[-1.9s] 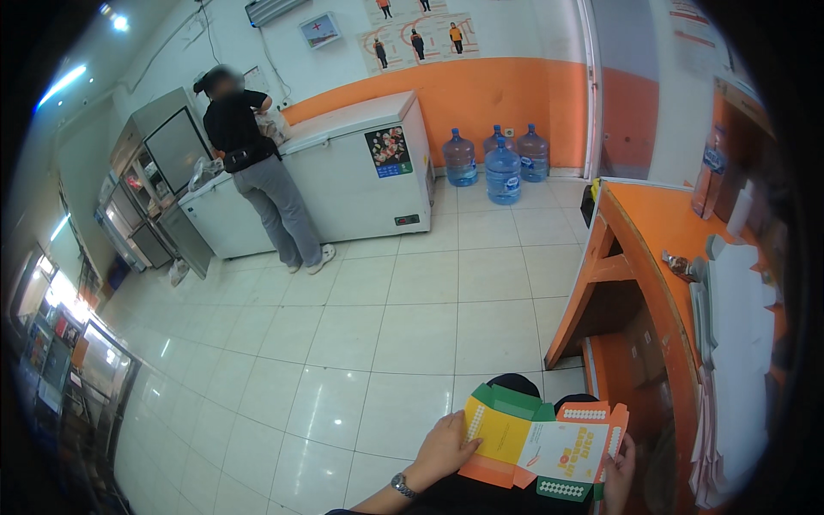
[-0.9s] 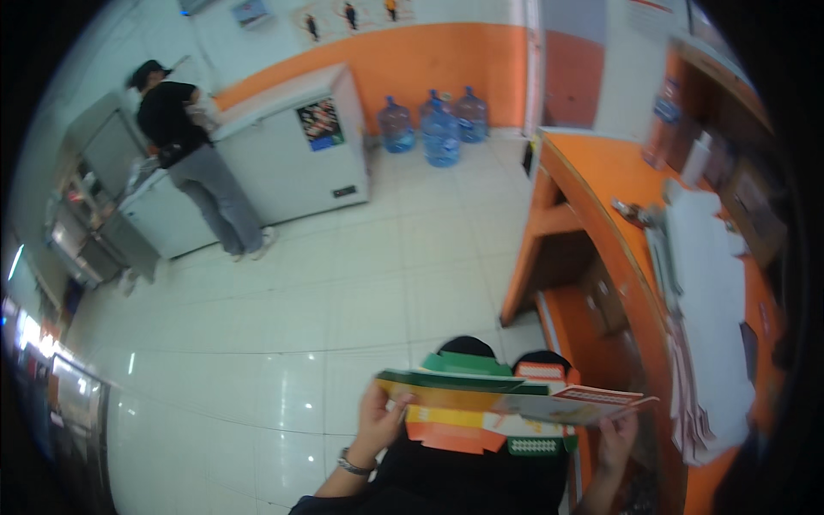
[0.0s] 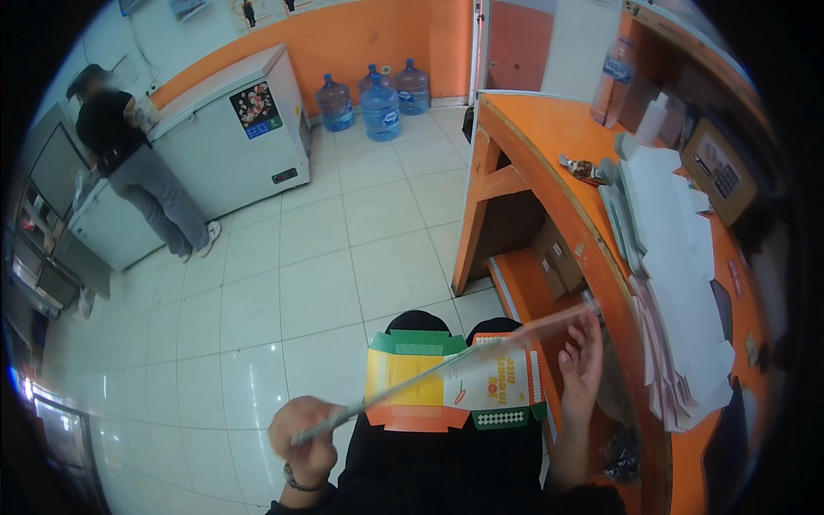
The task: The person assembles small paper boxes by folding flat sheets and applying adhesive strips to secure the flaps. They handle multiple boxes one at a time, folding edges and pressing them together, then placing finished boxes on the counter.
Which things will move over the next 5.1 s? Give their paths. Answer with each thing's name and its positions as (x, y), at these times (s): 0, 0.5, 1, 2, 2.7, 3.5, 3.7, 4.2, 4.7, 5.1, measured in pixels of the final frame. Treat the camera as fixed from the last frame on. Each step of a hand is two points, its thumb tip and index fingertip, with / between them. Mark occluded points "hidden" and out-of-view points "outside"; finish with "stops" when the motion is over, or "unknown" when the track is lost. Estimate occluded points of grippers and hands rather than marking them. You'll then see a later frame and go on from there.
stack of printed paper box blanks: (444, 367) (430, 378) (448, 413) (467, 434) (429, 412) (421, 420) (495, 395) (491, 396) (487, 396) (464, 404)
left hand: (331, 415)/(325, 415) (440, 469)/(452, 442) (348, 388)/(330, 353) (420, 392)/(420, 390) (400, 390)/(413, 401) (366, 383)/(378, 397) (356, 387)/(368, 390) (375, 412)/(379, 408) (363, 420)/(363, 415) (322, 394)/(327, 395)
right hand: (564, 352)/(590, 315) (468, 395)/(469, 357) (527, 410)/(499, 380) (448, 410)/(429, 393) (441, 388)/(440, 367) (417, 410)/(413, 392) (380, 411)/(377, 398) (376, 426)/(384, 415) (378, 425)/(391, 412) (376, 406)/(384, 394)

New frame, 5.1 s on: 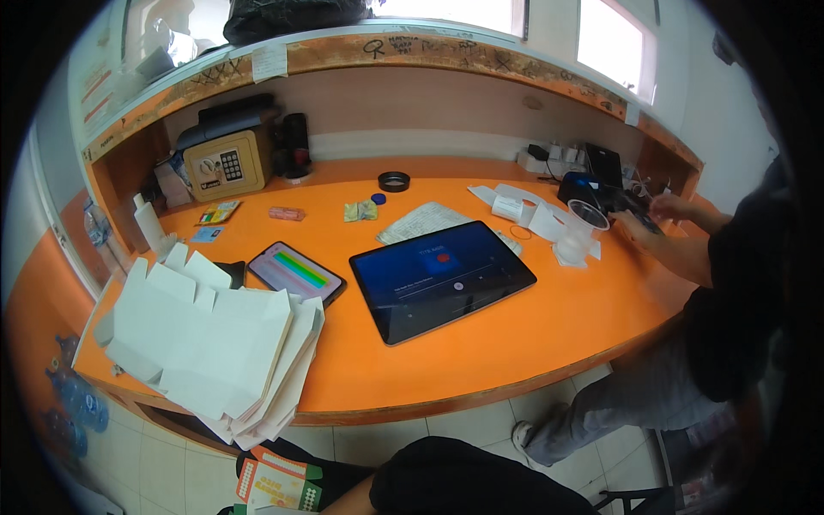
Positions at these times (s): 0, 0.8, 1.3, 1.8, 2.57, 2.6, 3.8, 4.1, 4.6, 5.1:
left hand: outside outside outside outside outside outside outside outside outside/(241, 498) outside/(256, 509)
right hand: outside outside outside outside outside outside outside (287, 492)/(277, 496) (303, 505)/(291, 502) (288, 499)/(270, 489)

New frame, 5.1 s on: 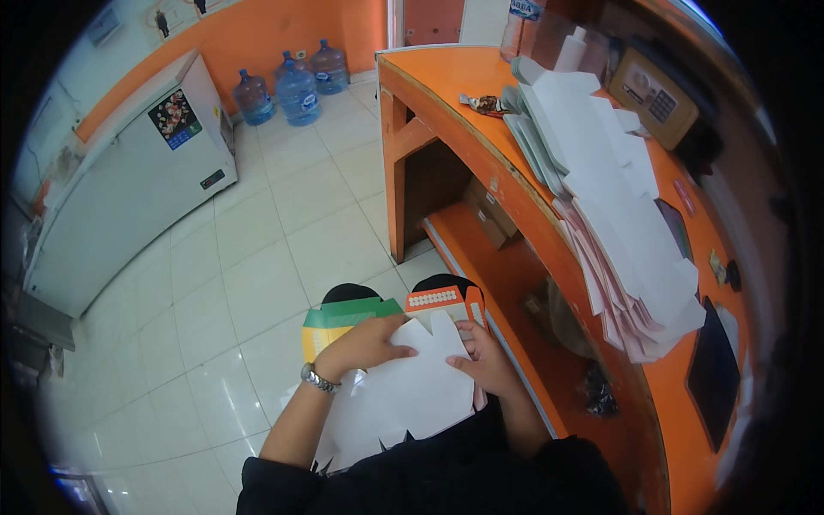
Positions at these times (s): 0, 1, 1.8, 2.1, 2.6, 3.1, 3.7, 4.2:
stack of printed paper box blanks: (393, 393) (386, 423) (382, 414) (394, 425) (389, 419) (389, 421) (406, 401) (412, 414)
left hand: (415, 353)/(411, 333) (424, 385)/(423, 360) (420, 406)/(423, 372) (413, 407)/(422, 385) (437, 407)/(418, 392) (427, 397)/(421, 386) (405, 408)/(399, 374) (385, 395)/(392, 389)
right hand: (448, 361)/(444, 336) (441, 384)/(437, 384) (458, 364)/(449, 375) (460, 371)/(454, 379) (441, 387)/(447, 379) (449, 388)/(455, 382) (460, 364)/(466, 362) (469, 374)/(474, 372)

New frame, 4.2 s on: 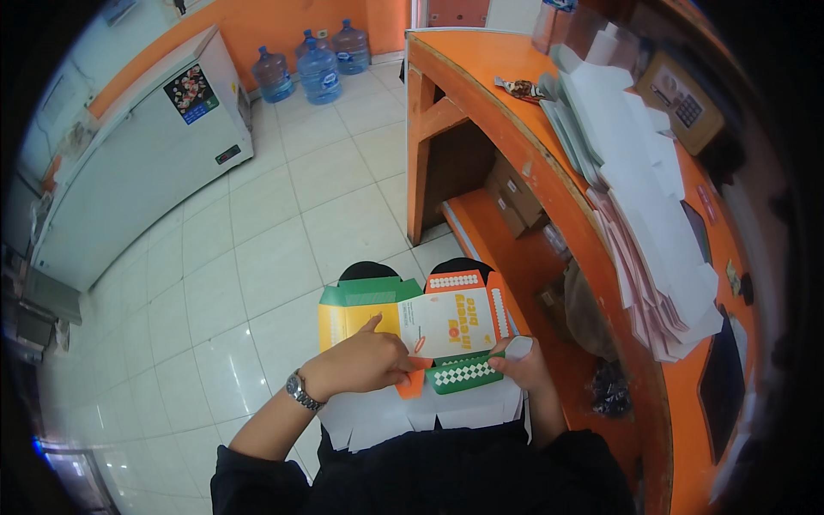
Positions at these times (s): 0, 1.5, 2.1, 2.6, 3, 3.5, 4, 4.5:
stack of printed paper box blanks: (425, 399) (429, 402) (438, 384) (437, 384) (437, 391) (431, 378) (405, 318) (401, 341)
left hand: (400, 379)/(407, 373) (381, 396)/(387, 383) (352, 380)/(352, 349) (348, 403)/(340, 367) (334, 402)/(340, 388) (330, 420)/(339, 407) (332, 385)/(335, 380) (335, 406)/(335, 379)
right hand: (485, 362)/(490, 360) (489, 360)/(494, 358) (496, 325)/(502, 325) (490, 324)/(496, 324) (503, 324)/(508, 318) (478, 310)/(482, 297) (389, 407)/(372, 357) (394, 370)/(379, 343)

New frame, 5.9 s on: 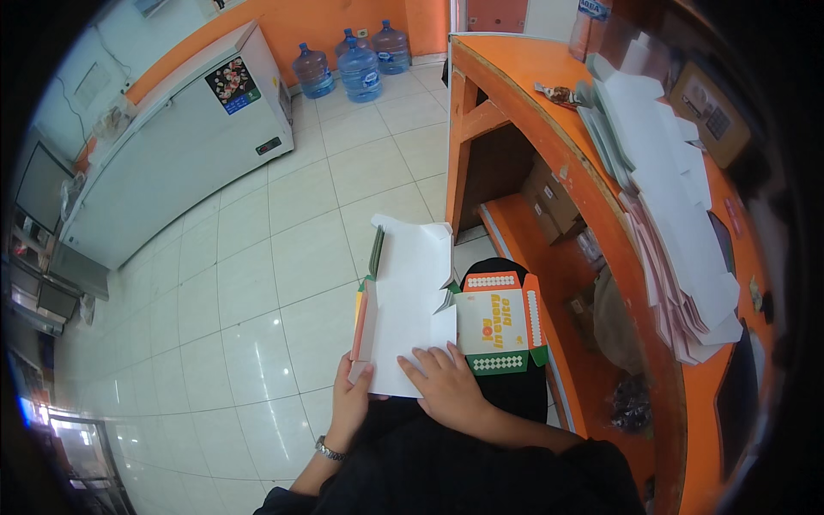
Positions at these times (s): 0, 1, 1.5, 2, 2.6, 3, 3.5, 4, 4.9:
stack of printed paper box blanks: (408, 309) (407, 306) (395, 308) (402, 294) (395, 339) (404, 346) (397, 318) (397, 308) (402, 336)
left hand: (370, 365)/(358, 347) (397, 382)/(402, 355) (400, 379)/(395, 368) (400, 357)/(401, 326) (375, 424)/(386, 417) (379, 386)/(386, 377) (354, 355)/(342, 327) (416, 310)/(415, 285) (362, 403)/(369, 392)
right hand: (422, 396)/(403, 359) (446, 379)/(439, 366) (439, 357)/(435, 347) (425, 369)/(422, 362) (463, 364)/(428, 362) (450, 372)/(432, 367) (430, 334)/(438, 329) (431, 344)/(446, 311) (458, 373)/(436, 366)

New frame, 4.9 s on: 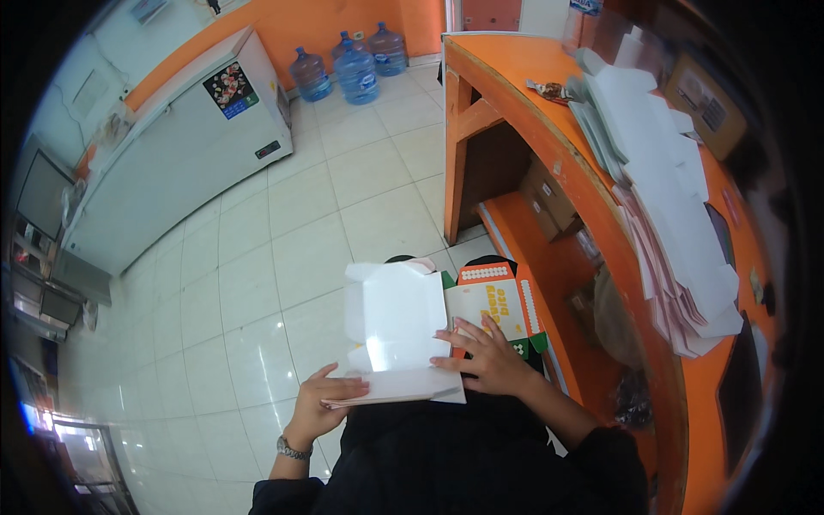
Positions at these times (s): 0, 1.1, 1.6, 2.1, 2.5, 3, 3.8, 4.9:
stack of printed paper box blanks: (400, 335) (396, 311) (397, 307) (374, 305) (611, 113) (662, 166) stops
stack of printed paper box blanks: (461, 313) (461, 313) (461, 313) (461, 313) (461, 313) (461, 313) (454, 324) (453, 358)
left hand: (362, 402)/(368, 391) (401, 312)/(394, 281) (407, 308)/(400, 280) (331, 336)/(320, 312) (571, 250)/(618, 194) (411, 270)/(420, 230) (351, 323)/(347, 331) (372, 351)/(375, 344)
right hand: (458, 371)/(435, 365) (429, 335)/(440, 301) (428, 348)/(450, 296) (436, 328)/(440, 307) (495, 310)/(499, 294) (543, 325)/(543, 317) (551, 312)/(550, 315) (381, 343)/(380, 322)

